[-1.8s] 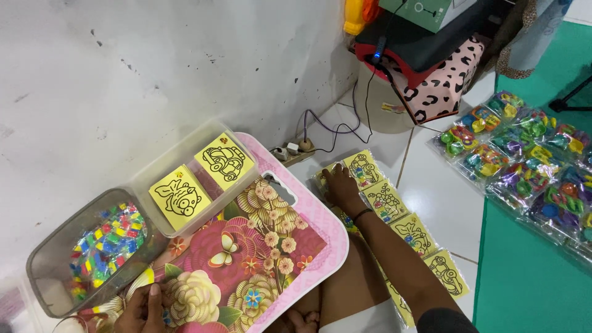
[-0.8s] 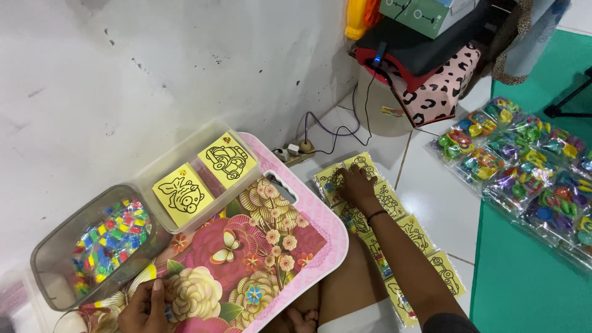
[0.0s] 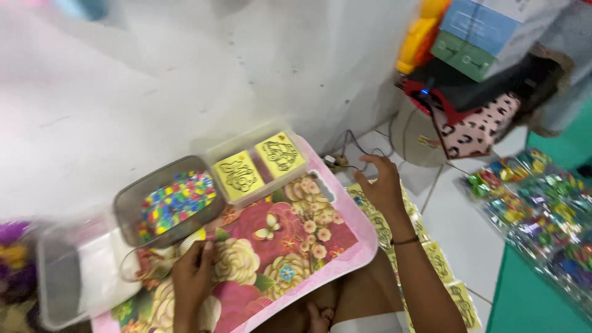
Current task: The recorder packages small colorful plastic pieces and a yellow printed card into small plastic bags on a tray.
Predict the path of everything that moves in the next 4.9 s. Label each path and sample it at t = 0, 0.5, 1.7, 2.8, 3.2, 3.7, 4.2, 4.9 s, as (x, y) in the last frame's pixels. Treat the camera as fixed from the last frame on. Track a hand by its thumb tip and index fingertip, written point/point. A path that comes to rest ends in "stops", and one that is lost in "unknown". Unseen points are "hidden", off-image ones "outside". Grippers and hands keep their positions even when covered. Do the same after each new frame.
clear plastic bag: hidden hidden (114, 268) (107, 237) (224, 236) (236, 234) (233, 227) (237, 227)
left hand: (208, 243)/(214, 250) (184, 250)/(190, 256) (98, 258)/(89, 257) (88, 274)/(93, 244) (210, 256)/(214, 241) (221, 248)/(225, 236) (221, 244)/(203, 219) (216, 234)/(221, 231)
right hand: (356, 172)/(364, 157) (214, 260)/(221, 253) (225, 221)/(243, 222) (230, 216)/(237, 221) (262, 189)/(236, 212) (246, 212)/(243, 210) (254, 198)/(253, 199) (252, 200)/(251, 199)

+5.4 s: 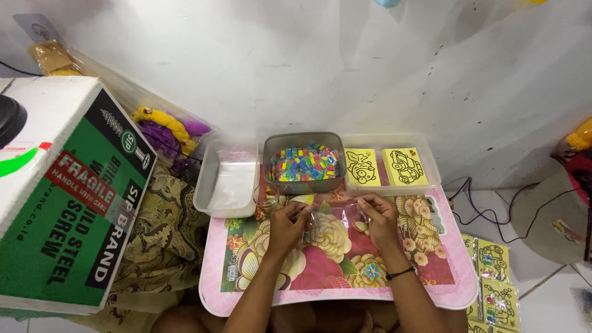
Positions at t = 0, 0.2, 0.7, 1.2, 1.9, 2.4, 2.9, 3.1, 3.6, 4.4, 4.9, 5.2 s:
clear plastic bag: (333, 220) (333, 218) (332, 215) (328, 221) (333, 219) (332, 210) (333, 211) (335, 215) (335, 216) (331, 212) stops
yellow fish card: (362, 167) (362, 167) (362, 167) (362, 167) (362, 167) (362, 167) (362, 167) (362, 167) (362, 167) (388, 154) (381, 184) (377, 188)
left hand: (310, 208)/(312, 211) (310, 208)/(311, 212) (311, 209)/(310, 213) (296, 202)/(314, 210) (313, 215)/(316, 217) (310, 211)/(312, 219) (306, 210)/(310, 220) (305, 210)/(310, 220) (306, 212)/(310, 221) (305, 211)/(309, 220) (304, 212)/(310, 220) (309, 215)/(312, 220)
right hand: (362, 201)/(358, 200) (362, 201)/(358, 201) (364, 202)/(354, 201) (359, 201)/(344, 199) (372, 197)/(347, 193) (397, 193)/(373, 192) (398, 177)/(402, 175) (385, 167)/(390, 166) (369, 178)/(383, 173) (392, 168)/(406, 153) (387, 198)/(409, 165) (382, 200)/(401, 172)

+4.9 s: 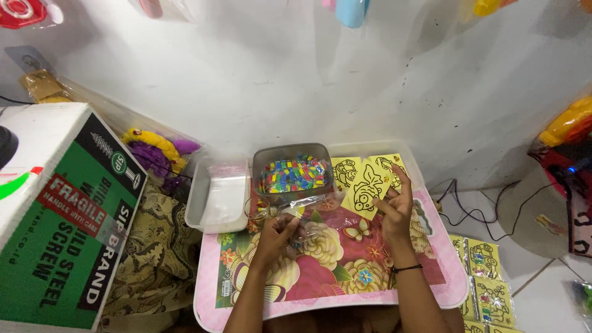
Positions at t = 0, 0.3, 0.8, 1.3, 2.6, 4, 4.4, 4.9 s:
yellow fish card: (367, 188) (364, 192) (357, 196) (344, 204) (321, 214) (311, 220) stops
left hand: (295, 220)/(301, 227) (301, 223)/(304, 227) (302, 222)/(304, 226) (302, 222)/(306, 225) (305, 226)/(305, 224) (308, 228)/(305, 221) (304, 223)/(305, 223) (301, 220)/(306, 219)
right hand: (373, 200)/(392, 167) (369, 203)/(385, 175) (370, 199)/(385, 185) (359, 205)/(364, 188) (352, 211)/(349, 207) (344, 219)/(338, 214) (343, 216)/(338, 211) (345, 213)/(340, 207)

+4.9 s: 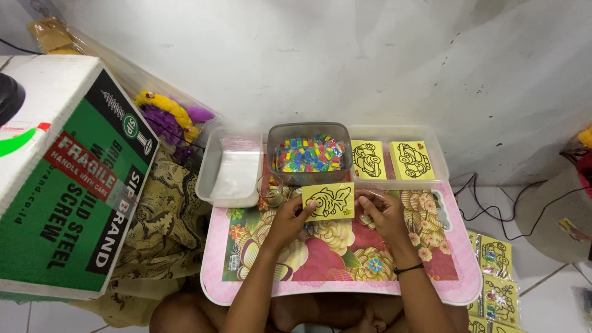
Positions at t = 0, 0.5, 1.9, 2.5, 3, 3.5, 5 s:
right hand: (361, 200)/(356, 193) (362, 198)/(357, 190) (365, 195)/(361, 182) (364, 196)/(362, 180) (364, 196)/(360, 185) (361, 200)/(356, 190) (381, 189)/(375, 192)

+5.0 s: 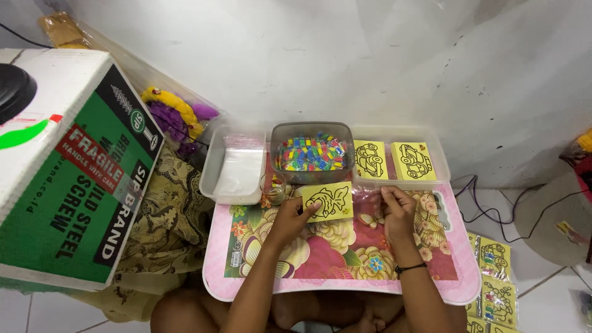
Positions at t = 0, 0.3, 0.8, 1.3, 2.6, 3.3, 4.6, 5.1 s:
strip of colorful plastic pieces: hidden hidden hidden hidden (349, 154) (379, 195) (373, 196) (338, 198)
right hand: (384, 190)/(378, 193) (389, 186)/(382, 190) (373, 163)/(367, 165) (299, 155)/(305, 156) (347, 159)/(345, 152) (400, 195)/(401, 187) (397, 198)/(397, 191) (370, 207)/(367, 197)

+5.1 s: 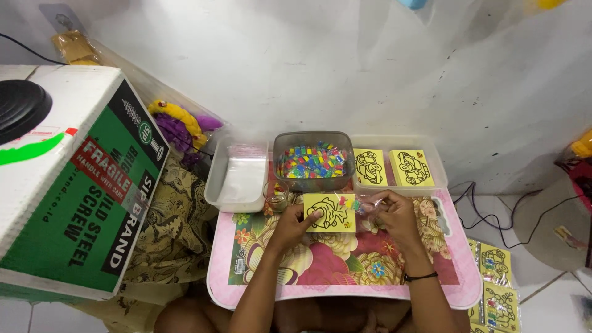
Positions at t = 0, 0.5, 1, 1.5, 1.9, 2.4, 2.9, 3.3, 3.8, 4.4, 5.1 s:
clear plastic bag: (342, 213) (345, 218) (347, 224) (346, 225) (345, 224) (346, 223) (346, 224) (346, 223) stops
yellow fish card: (329, 213) (332, 218) (335, 224) (334, 225) (335, 224) (336, 223) (335, 224) (335, 224) (335, 218) (337, 224) (335, 219)
strip of colorful plastic pieces: (340, 203) (344, 208) (335, 214) (333, 214) (332, 212) (331, 211) (329, 211) (328, 211) (328, 204) (331, 211) (326, 206)
left hand: (320, 212)/(322, 217) (323, 216)/(325, 218) (327, 221)/(327, 224) (327, 219)/(327, 217) (325, 221)/(324, 223) (325, 219)/(323, 224) (326, 221)/(322, 225) (325, 220)/(322, 225) (320, 211)/(321, 221) (328, 222)/(319, 231) (322, 214)/(321, 222)
right hand: (371, 211)/(369, 202) (361, 210)/(369, 198) (346, 215)/(348, 214) (346, 217)/(348, 218) (346, 220)/(346, 217) (344, 215)/(346, 215) (343, 216)/(343, 213) (343, 214)/(345, 214) (355, 202)/(353, 200) (347, 213)/(348, 211) (401, 195)/(393, 197)

